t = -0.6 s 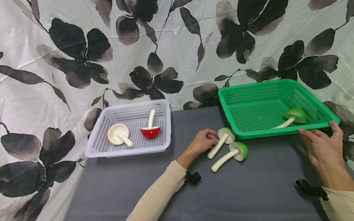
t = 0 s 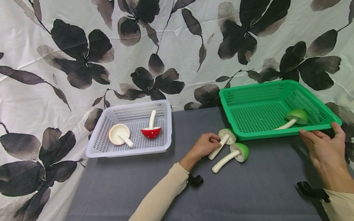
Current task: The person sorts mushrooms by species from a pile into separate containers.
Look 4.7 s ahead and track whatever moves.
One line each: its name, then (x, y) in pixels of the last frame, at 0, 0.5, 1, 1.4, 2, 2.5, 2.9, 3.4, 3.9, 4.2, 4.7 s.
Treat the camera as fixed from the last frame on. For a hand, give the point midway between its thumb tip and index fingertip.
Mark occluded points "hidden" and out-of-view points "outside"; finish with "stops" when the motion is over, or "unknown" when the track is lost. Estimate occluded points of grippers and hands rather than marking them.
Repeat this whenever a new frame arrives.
green-capped toy mushroom: (224, 141) (224, 141) (224, 142) (223, 142) (222, 140) (220, 138) (219, 133) (217, 126) (220, 118) (226, 114) (239, 108)
left hand: (225, 142) (228, 144) (228, 145) (227, 145) (226, 143) (225, 141) (224, 137) (223, 128) (225, 119) (232, 114) (244, 109)

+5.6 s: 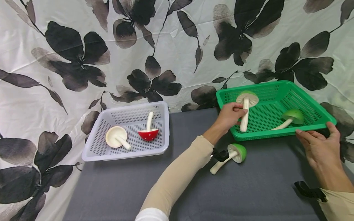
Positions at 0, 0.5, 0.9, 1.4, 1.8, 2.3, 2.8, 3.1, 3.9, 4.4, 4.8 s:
green-capped toy mushroom: (246, 107) (249, 118) (243, 119) stops
green toy mushroom with domed cap: (231, 156) (231, 156) (231, 156) (231, 156) (231, 156) (231, 156) (232, 157) (233, 158) (222, 148) (213, 132) (214, 121)
left hand: (251, 109) (250, 110) (243, 110) (235, 111) (229, 120) (230, 141) (234, 155) (235, 160) (225, 151) (219, 134) (220, 123)

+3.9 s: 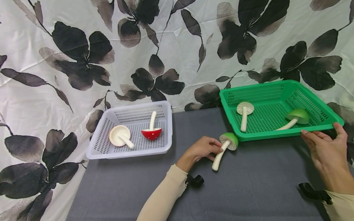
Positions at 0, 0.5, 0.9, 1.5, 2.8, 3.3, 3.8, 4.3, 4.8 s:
green toy mushroom with domed cap: (225, 147) (216, 132) (217, 120) (226, 110) (246, 104) (260, 119) (268, 121) stops
left hand: (228, 150) (221, 134) (223, 123) (231, 112) (252, 104) (256, 109) (246, 109) (237, 113) (228, 118)

